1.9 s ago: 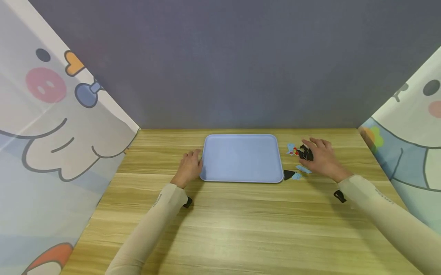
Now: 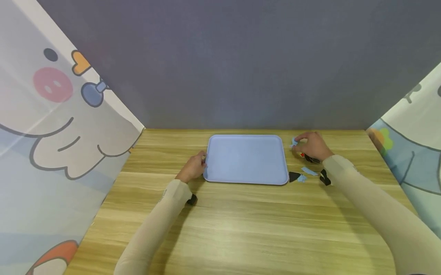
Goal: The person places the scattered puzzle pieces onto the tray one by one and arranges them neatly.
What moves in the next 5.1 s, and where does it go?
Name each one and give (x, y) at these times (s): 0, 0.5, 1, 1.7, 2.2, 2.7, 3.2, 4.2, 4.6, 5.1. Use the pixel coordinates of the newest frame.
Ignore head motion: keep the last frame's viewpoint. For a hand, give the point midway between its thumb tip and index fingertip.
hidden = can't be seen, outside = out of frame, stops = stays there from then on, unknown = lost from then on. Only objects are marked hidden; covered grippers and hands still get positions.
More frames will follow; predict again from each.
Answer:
light blue puzzle piece with red spot: (294, 144) (269, 142) (244, 142) (234, 147) (227, 150) (222, 149) stops
right hand: (297, 145) (271, 144) (244, 144) (232, 149) (227, 151) (221, 150) (221, 149) (259, 144) (281, 145) (299, 146)

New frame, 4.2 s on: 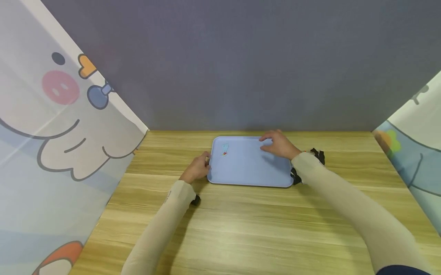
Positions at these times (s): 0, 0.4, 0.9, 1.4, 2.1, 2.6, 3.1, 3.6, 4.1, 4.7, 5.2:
blue and white puzzle piece with black back: (322, 157) hidden hidden hidden (322, 158) (319, 153) (304, 148) (289, 147) (271, 149) (255, 152) (244, 156)
right hand: (262, 145) (285, 145) (303, 147) (314, 154) (322, 160) (317, 157) (303, 150) (290, 149) (272, 151) (255, 155) (242, 159)

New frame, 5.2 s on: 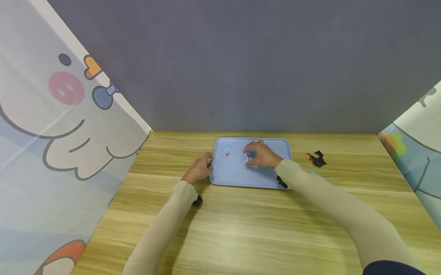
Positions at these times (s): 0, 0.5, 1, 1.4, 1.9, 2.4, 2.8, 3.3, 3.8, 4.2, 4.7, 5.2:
blue and white puzzle piece with black back: (247, 157) (243, 159) (243, 161) (241, 160) (242, 160) (242, 158) (240, 153) stops
right hand: (245, 160) (242, 162) (242, 163) (239, 163) (241, 161) (240, 159) (238, 154) (240, 154) (256, 151) (272, 149) (297, 149) (315, 154)

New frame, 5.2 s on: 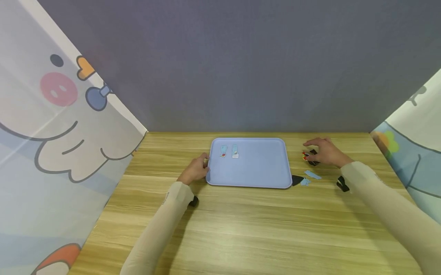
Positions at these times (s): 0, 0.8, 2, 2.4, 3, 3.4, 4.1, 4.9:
yellow and teal puzzle piece with black back: (314, 154) (316, 156) (315, 156) (315, 151) (305, 145) (295, 145) (280, 149) (265, 151)
right hand: (309, 153) (317, 160) (316, 160) (314, 153) (304, 147) (297, 146) (282, 152) (266, 154)

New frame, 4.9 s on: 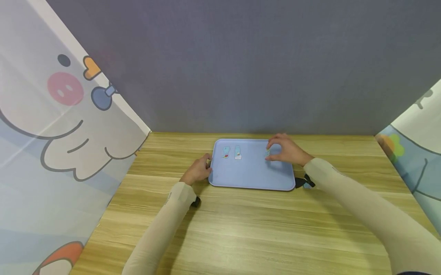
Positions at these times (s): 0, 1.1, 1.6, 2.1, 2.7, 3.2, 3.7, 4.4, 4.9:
yellow and teal puzzle piece with black back: (268, 153) (249, 155) stops
right hand: (269, 156) (249, 156) (252, 157) (260, 153) (279, 153) (292, 157) (307, 162) (316, 165) (315, 162)

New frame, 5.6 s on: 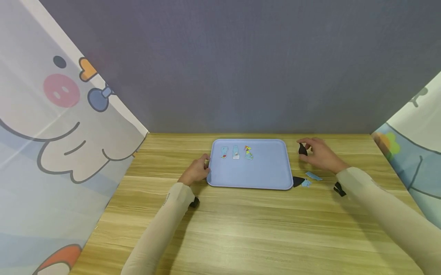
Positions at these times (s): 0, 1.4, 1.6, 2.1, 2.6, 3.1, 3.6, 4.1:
wide light blue puzzle piece with black back: (302, 150) (260, 149) (259, 149) (261, 156) stops
right hand: (302, 150) (261, 152) (260, 151) (265, 153) (261, 159) (261, 154) (275, 152) (294, 151)

